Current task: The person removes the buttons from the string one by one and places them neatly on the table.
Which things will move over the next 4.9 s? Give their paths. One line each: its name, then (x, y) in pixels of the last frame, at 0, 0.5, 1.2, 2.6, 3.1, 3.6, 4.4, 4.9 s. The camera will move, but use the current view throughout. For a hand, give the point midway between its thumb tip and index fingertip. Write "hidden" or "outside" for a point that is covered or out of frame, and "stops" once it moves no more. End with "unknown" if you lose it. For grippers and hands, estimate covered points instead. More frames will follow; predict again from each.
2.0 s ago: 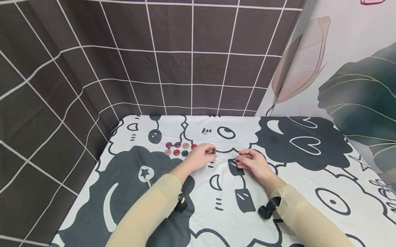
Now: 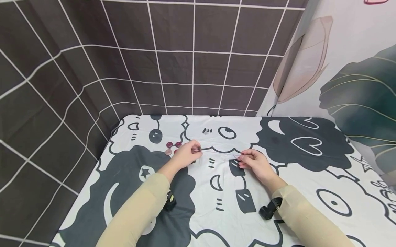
brown button: (197, 150) (192, 150) (186, 149) (167, 151) (164, 153) (166, 157) (165, 156) hidden
left hand: (204, 150) (199, 150) (193, 150) (174, 153) (170, 155) (168, 159) (171, 156) (176, 154)

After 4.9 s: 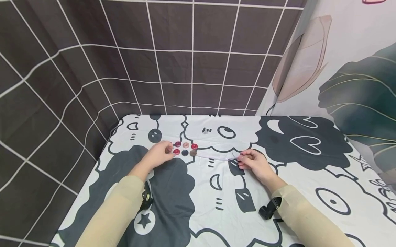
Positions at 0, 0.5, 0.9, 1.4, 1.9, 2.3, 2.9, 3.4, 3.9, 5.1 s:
left hand: (176, 153) (181, 153) (187, 151) (191, 151) (194, 151) (197, 151) (201, 151) (205, 152) (208, 153) (216, 154)

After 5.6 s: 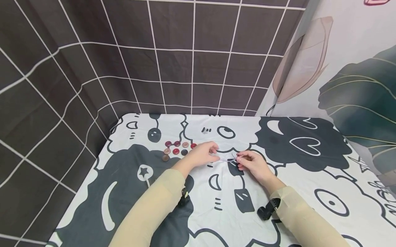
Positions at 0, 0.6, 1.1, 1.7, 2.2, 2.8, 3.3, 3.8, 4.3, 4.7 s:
dark maroon button: hidden (238, 156) (238, 156) (239, 157) (237, 156) (237, 158) (236, 158) (234, 158) (229, 156) (224, 156)
thin white string: (225, 160) (230, 160) (232, 160) (234, 159) (233, 160) (201, 157) (201, 157) (200, 156) (233, 159) (231, 158)
left hand: (222, 154) (229, 157) (233, 158) (238, 160) (240, 161) (242, 161) (242, 161) (238, 159) (233, 158) (229, 156)

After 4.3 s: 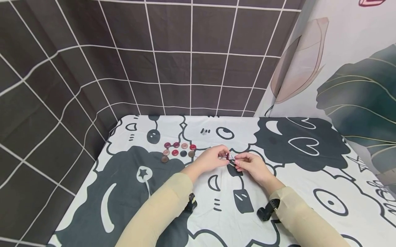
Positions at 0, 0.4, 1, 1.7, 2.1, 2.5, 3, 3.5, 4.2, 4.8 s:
dark maroon button: (228, 156) (223, 156) (218, 155) (211, 153) (208, 152) (205, 151) (203, 152) (199, 151) (195, 151) (192, 150)
thin white string: (231, 159) (229, 158) (227, 158) (223, 158) (220, 158) (219, 158) (218, 158) (217, 158) stops
left hand: (232, 158) (228, 157) (223, 156) (215, 154) (212, 154) (210, 153) (207, 153) (204, 153) (200, 152) (195, 152)

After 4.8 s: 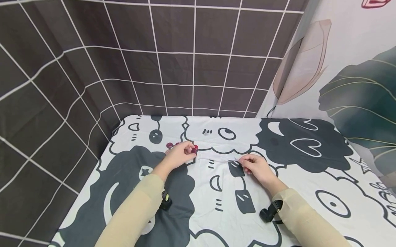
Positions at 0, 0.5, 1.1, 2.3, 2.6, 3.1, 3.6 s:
dark maroon button: (194, 150) (190, 149) (185, 152) (175, 154) (175, 155) stops
left hand: (197, 152) (193, 151) (187, 155) (179, 156) (179, 158) (178, 160) (178, 161)

